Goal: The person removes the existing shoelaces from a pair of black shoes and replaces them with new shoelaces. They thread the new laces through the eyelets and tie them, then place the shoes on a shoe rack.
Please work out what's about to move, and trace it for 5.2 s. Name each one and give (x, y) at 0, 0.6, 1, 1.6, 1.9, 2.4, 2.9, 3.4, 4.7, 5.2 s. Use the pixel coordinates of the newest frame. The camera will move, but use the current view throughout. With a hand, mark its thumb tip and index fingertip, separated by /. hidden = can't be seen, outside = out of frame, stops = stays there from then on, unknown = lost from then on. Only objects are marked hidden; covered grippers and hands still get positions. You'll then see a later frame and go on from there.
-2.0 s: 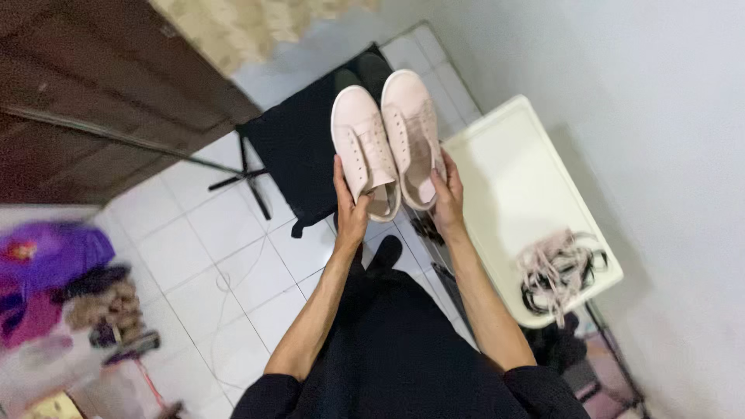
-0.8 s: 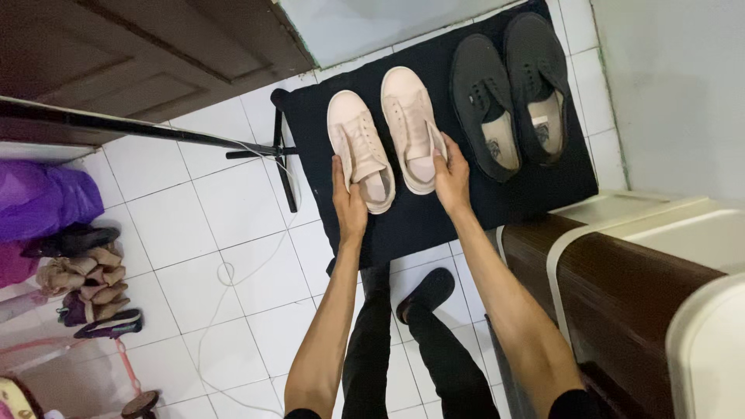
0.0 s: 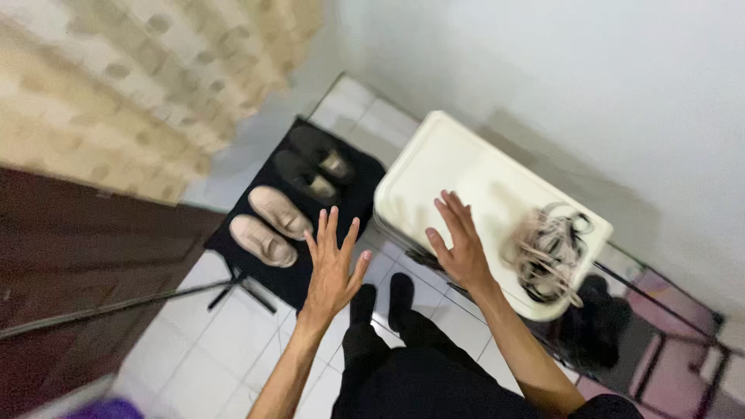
black leather shoe: (579, 320) (579, 320) (579, 320) (579, 320) (467, 224) (479, 220) (390, 125) outside outside outside
black leather shoe: (608, 332) (608, 332) (608, 332) (608, 332) (502, 242) (502, 245) (478, 175) (191, 13) hidden hidden
black shoelace: hidden hidden hidden hidden hidden (486, 237) (462, 179) (326, 76) outside outside
left hand: (369, 254)/(358, 220) (406, 243)/(392, 204) (426, 241)/(419, 208) (429, 242)/(412, 219) (434, 247)/(415, 221) (417, 256)/(425, 219) (335, 224)/(346, 165) (179, 86)/(185, 41) (152, 90)/outside (143, 75)/outside
right hand: (426, 231)/(434, 201) (448, 239)/(464, 205) (477, 237)/(501, 210) (476, 251)/(494, 231) (480, 256)/(504, 246) (484, 286)/(505, 264) (444, 261)/(480, 209) (334, 154)/(357, 112) (173, 111)/(202, 96) (227, 100)/(224, 107)

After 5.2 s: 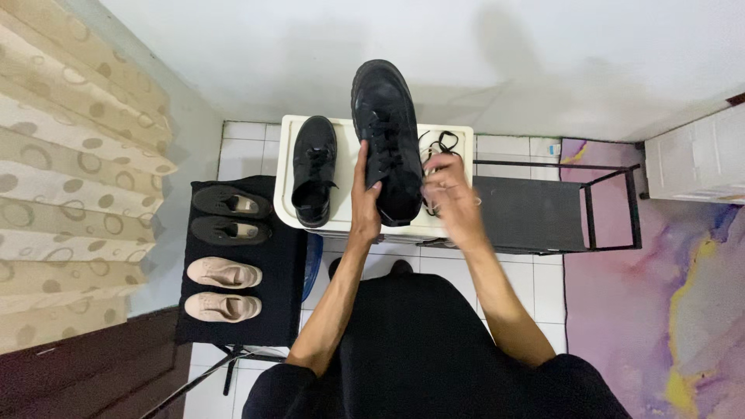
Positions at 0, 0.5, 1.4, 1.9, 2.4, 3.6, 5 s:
black leather shoe: (388, 142) (395, 139) (367, 131) (379, 132) (404, 150) (395, 149) (404, 147)
black shoelace: (389, 136) (395, 141) (383, 159) (380, 139) (400, 150) (398, 153) (403, 157)
left hand: (380, 187)/(365, 141) (382, 187)/(376, 139) (349, 180)/(342, 132) (367, 180)/(355, 129) (367, 195)/(378, 143) (373, 202)/(370, 141) (367, 190)/(373, 137)
right hand: (427, 185)/(423, 189) (400, 192)/(407, 170) (460, 164)/(469, 153) (400, 176)/(399, 174) (414, 152)/(411, 153) (456, 134)/(461, 110) (421, 179)/(427, 179)

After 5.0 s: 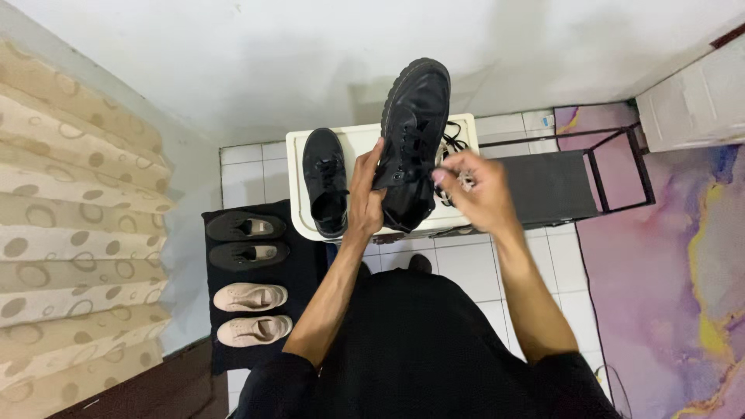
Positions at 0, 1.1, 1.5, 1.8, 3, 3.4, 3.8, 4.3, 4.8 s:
black leather shoe: (412, 144) (402, 152) (403, 151) (393, 143) (413, 141) (416, 143) (410, 146) (408, 141) (413, 145)
black shoelace: (413, 154) (422, 153) (406, 150) (396, 147) (411, 156) (415, 156) (406, 152) (408, 150) (413, 143)
left hand: (381, 193)/(380, 139) (372, 201)/(371, 149) (373, 202)/(371, 148) (371, 198)/(362, 141) (394, 196)/(374, 145) (389, 198)/(389, 152) (392, 206)/(386, 155) (407, 174)/(393, 125) (405, 176)/(396, 126)
right hand: (435, 173)/(440, 173) (484, 127)/(482, 113) (433, 165)/(432, 158) (447, 155)/(448, 136) (414, 171)/(416, 160) (428, 156)/(430, 149) (411, 167)/(414, 155) (417, 158)/(420, 152) (420, 151)/(430, 146)

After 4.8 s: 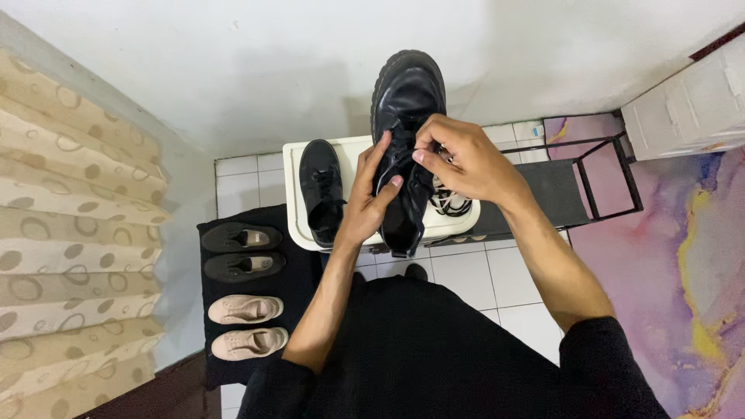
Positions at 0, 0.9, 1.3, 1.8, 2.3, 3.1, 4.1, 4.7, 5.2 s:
black shoelace: (407, 148) (403, 158) (413, 156) (409, 158) (416, 150) (409, 157) (411, 167) (417, 166) (408, 160)
left hand: (401, 181)/(391, 132) (392, 217)/(370, 142) (394, 218)/(375, 144) (387, 222)/(376, 144) (386, 226)/(381, 143) (376, 227)/(373, 147) (394, 230)/(385, 148) (391, 225)/(375, 143) (388, 226)/(375, 142)
right hand: (414, 155)/(424, 151) (426, 170)/(426, 157) (436, 154)/(439, 151) (442, 163)/(443, 157) (458, 136)/(470, 126) (435, 179)/(424, 172) (417, 193)/(419, 178) (438, 188)/(441, 165) (440, 181)/(430, 164)

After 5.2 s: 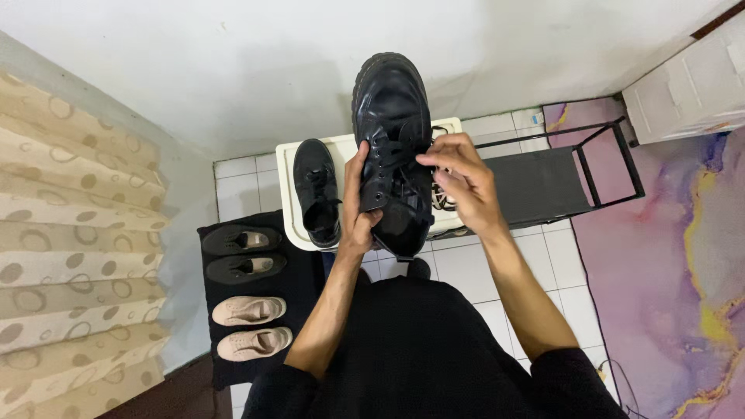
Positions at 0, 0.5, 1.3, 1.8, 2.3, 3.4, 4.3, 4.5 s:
black leather shoe: (393, 154) (385, 156) (404, 162) (403, 164) (405, 167) (406, 166) (395, 149) (393, 148)
black shoelace: (399, 158) (406, 160) (401, 161) (399, 160) (405, 157) (399, 159) (403, 139) (399, 142)
left hand: (381, 225)/(366, 140) (372, 225)/(357, 144) (388, 229)/(383, 153) (388, 229)/(381, 154) (388, 232)/(384, 155) (392, 228)/(386, 154) (382, 187)/(382, 170) (369, 176)/(368, 155)
right hand: (433, 178)/(421, 161) (478, 135)/(478, 117) (419, 172)/(414, 163) (407, 188)/(407, 176) (418, 155)/(423, 149) (402, 176)/(404, 175) (411, 188)/(425, 165) (410, 181)/(417, 168)

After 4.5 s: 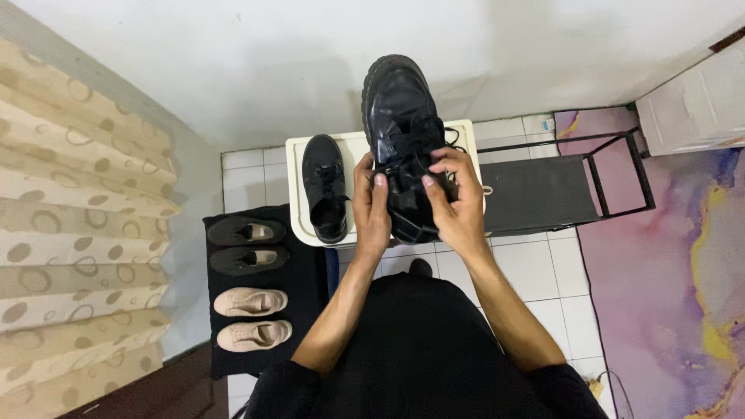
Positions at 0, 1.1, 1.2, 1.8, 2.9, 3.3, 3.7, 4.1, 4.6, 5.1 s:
black leather shoe: (405, 148) (414, 148) (412, 148) (420, 156) (369, 145) (388, 149) (382, 140) (416, 157) (419, 165) (420, 171)
black shoelace: (411, 142) (417, 148) (416, 148) (408, 153) (384, 147) (397, 156) (386, 154) (412, 154) (415, 163) (416, 168)
left hand: (380, 175)/(379, 154) (407, 178)/(404, 166) (418, 182)/(405, 160) (384, 159)/(381, 155) (386, 181)/(334, 135) (402, 187)/(356, 132) (391, 178)/(346, 126) (399, 176)/(382, 132) (408, 157)/(403, 149) (416, 181)/(423, 161)
right hand: (421, 182)/(428, 169) (421, 192)/(442, 158) (425, 189)/(442, 155) (437, 183)/(433, 159) (472, 153)/(481, 140) (412, 166)/(419, 161) (458, 185)/(454, 174) (433, 144)/(454, 113) (438, 158)/(465, 125) (436, 163)/(459, 128)

